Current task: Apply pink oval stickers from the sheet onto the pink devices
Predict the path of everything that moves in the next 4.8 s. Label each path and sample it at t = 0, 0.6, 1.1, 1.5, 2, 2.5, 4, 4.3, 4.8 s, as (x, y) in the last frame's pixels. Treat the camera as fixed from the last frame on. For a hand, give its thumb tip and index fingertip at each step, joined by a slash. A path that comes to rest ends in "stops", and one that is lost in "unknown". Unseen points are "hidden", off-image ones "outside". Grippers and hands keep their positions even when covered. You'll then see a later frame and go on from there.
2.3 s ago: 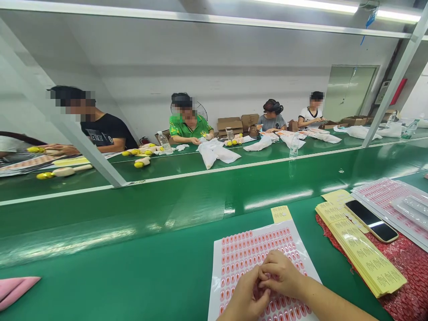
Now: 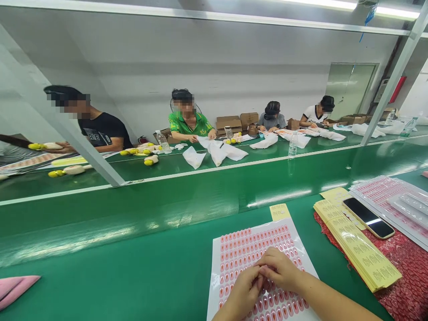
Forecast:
left hand: (261, 280)/(261, 290) (264, 278)/(274, 265) (265, 279)/(271, 279) (266, 279)/(276, 277) (264, 277)/(274, 273) (268, 269)/(273, 266) (265, 274)/(270, 262) stops
right hand: (259, 270)/(254, 271) (259, 274)/(254, 257) (259, 279)/(252, 264) (257, 274)/(253, 269) (256, 272)/(254, 268) (259, 266)/(258, 266) (259, 264)/(254, 255) (259, 264)/(254, 258) (259, 263)/(259, 265)

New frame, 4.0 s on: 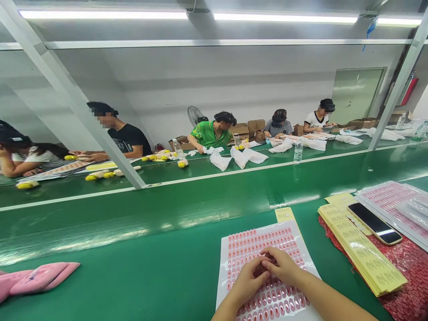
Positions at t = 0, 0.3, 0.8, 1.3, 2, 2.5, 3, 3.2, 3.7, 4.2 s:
left hand: (269, 274)/(274, 263) (269, 274)/(275, 263) (269, 275)/(275, 264) (271, 275)/(275, 265) (262, 268)/(264, 264) (264, 266)/(266, 265) (265, 267)/(267, 264) (265, 267)/(267, 265) (267, 270)/(270, 267) (268, 273)/(272, 268)
right hand: (264, 264)/(259, 256) (264, 264)/(259, 259) (264, 264)/(264, 266) (264, 263)/(268, 268) (258, 267)/(260, 272) (261, 267)/(263, 273) (262, 266)/(262, 270) (263, 267)/(262, 271) (264, 269)/(265, 274) (265, 271)/(268, 275)

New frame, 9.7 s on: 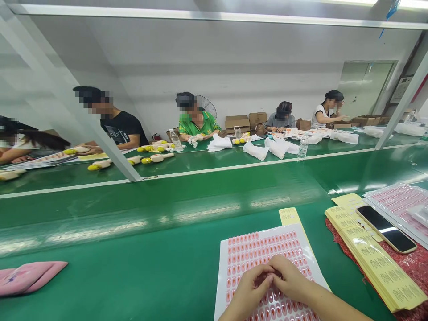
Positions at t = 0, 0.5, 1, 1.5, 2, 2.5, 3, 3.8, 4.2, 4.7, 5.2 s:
left hand: (273, 278)/(279, 272) (273, 279)/(274, 283) (272, 278)/(266, 286) (272, 279)/(267, 286) (272, 280)/(274, 284) stops
right hand: (269, 275)/(272, 278) (270, 280)/(268, 280) (271, 284)/(266, 279) stops

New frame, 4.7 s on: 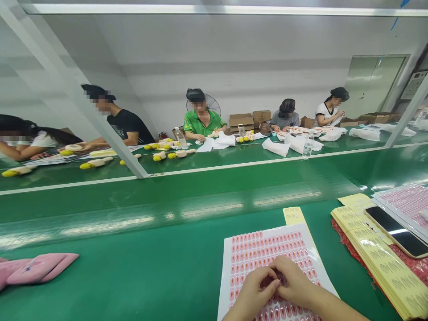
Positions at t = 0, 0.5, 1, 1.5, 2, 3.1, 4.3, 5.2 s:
left hand: (276, 284)/(278, 288) (276, 283)/(278, 287) (276, 283)/(279, 287) (275, 283)/(278, 287) (275, 285)/(279, 287) (274, 284)/(279, 287) (279, 282)/(284, 280) (280, 282)/(286, 280)

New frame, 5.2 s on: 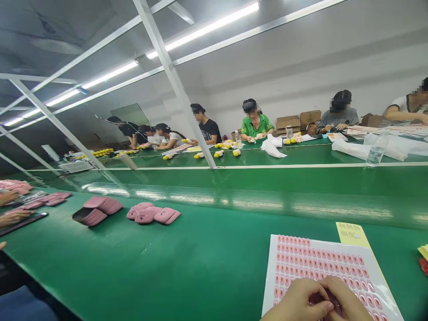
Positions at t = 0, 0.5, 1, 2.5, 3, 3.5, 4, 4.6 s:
left hand: (328, 308)/(336, 309) (323, 311)/(329, 311) (322, 311)/(326, 312) (322, 309)/(323, 311) (322, 310)/(326, 312) stops

